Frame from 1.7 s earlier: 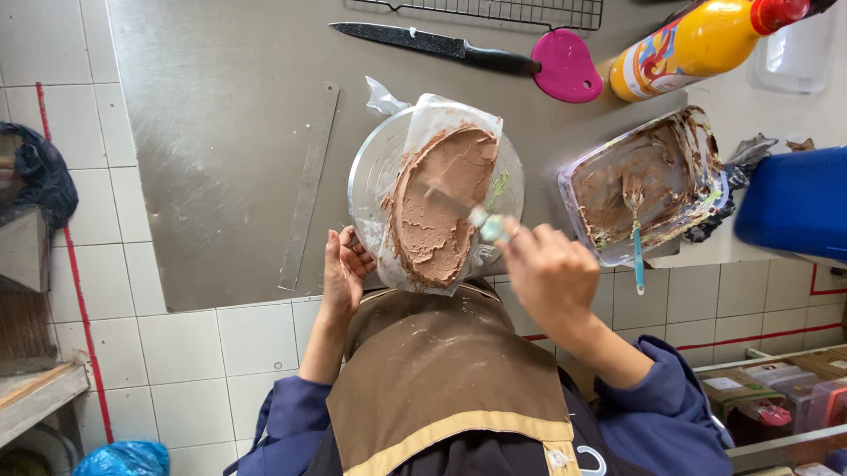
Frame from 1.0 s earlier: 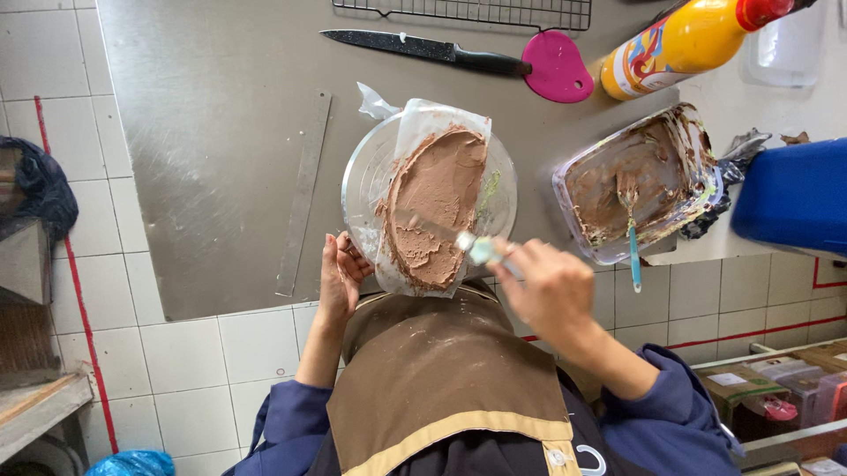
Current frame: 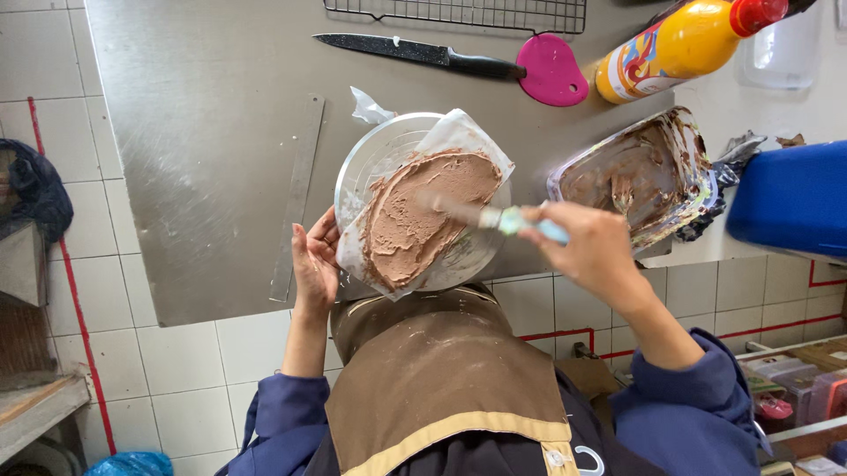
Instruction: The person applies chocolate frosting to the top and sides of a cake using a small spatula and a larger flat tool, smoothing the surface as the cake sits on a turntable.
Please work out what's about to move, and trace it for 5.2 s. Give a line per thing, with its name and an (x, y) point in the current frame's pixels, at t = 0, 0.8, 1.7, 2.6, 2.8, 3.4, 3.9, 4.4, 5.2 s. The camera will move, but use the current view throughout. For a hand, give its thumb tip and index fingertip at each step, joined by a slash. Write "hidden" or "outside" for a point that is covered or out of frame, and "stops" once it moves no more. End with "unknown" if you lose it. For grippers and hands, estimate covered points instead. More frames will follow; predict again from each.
small spatula with light blue handle: (491, 218) (468, 232) (464, 247) (480, 227) (450, 265) (485, 207) (455, 218) (435, 245) (538, 213)
left hand: (293, 224)/(341, 207) (285, 226)/(319, 198) (305, 247)/(340, 219) (318, 255)/(349, 226) (317, 257)/(351, 227) (316, 248)/(352, 218) (312, 241)/(348, 212) (306, 233)/(346, 206) (315, 242)/(342, 211)
right hand: (519, 236)/(525, 220) (502, 240)/(511, 228) (500, 265)/(509, 254) (504, 251)/(517, 244) (481, 284)/(488, 269) (508, 231)/(520, 220) (483, 238)/(493, 228) (468, 258)/(477, 242) (563, 237)/(576, 225)

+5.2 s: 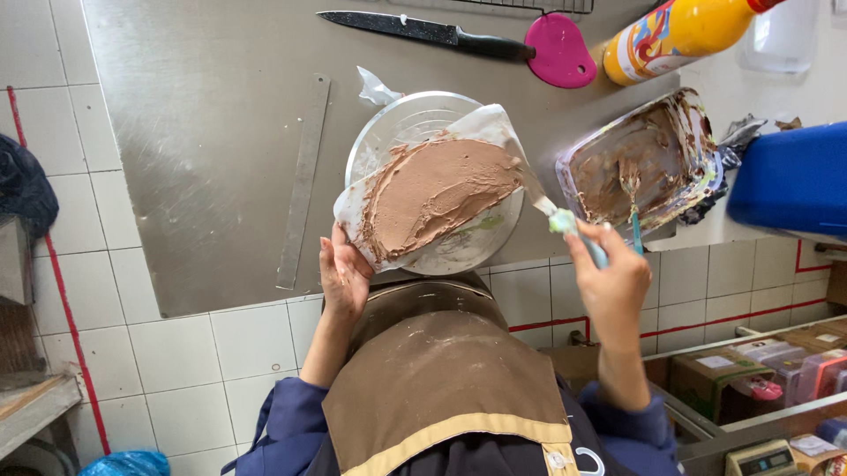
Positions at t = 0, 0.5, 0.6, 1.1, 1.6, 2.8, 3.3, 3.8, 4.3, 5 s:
small spatula with light blue handle: (547, 206) (481, 211) (469, 220) (472, 240) (489, 238) (528, 207) (512, 212) (521, 194) (513, 192) (479, 187)
left hand: (320, 237)/(345, 206) (309, 216)/(351, 190) (309, 213)/(351, 187) (310, 220)/(352, 194) (319, 236)/(351, 210) (321, 251)/(357, 224) (323, 250)/(357, 223) (316, 245)/(359, 220) (315, 245)/(358, 219) (314, 237)/(358, 212)
right hand: (572, 231)/(585, 218) (509, 230)/(521, 220) (498, 237)/(508, 226) (493, 273)/(495, 256) (520, 260)/(533, 249) (546, 233)/(559, 225) (536, 237)/(548, 229) (547, 215)/(561, 207) (529, 221)/(541, 214) (507, 201)/(521, 194)

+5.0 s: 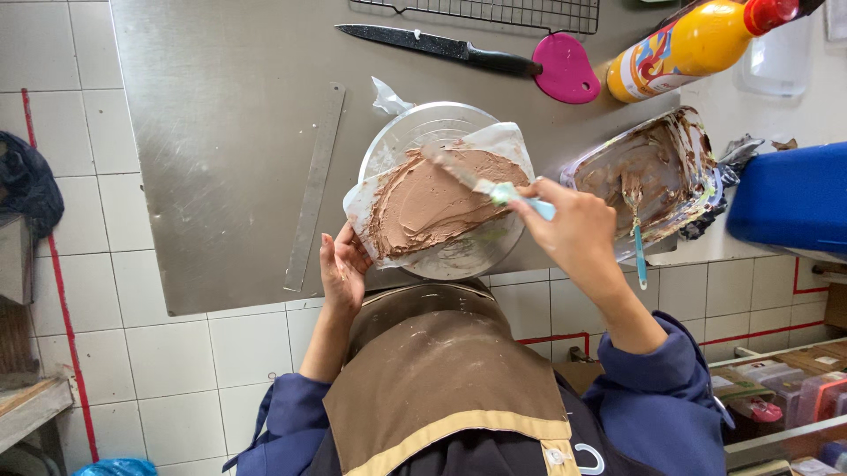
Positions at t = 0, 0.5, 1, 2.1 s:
small spatula with light blue handle: (486, 186) (448, 250) (439, 262) (464, 254)
right hand: (513, 201)/(526, 195) (475, 272)/(483, 258) (469, 288)/(475, 270) (484, 285)/(496, 274)

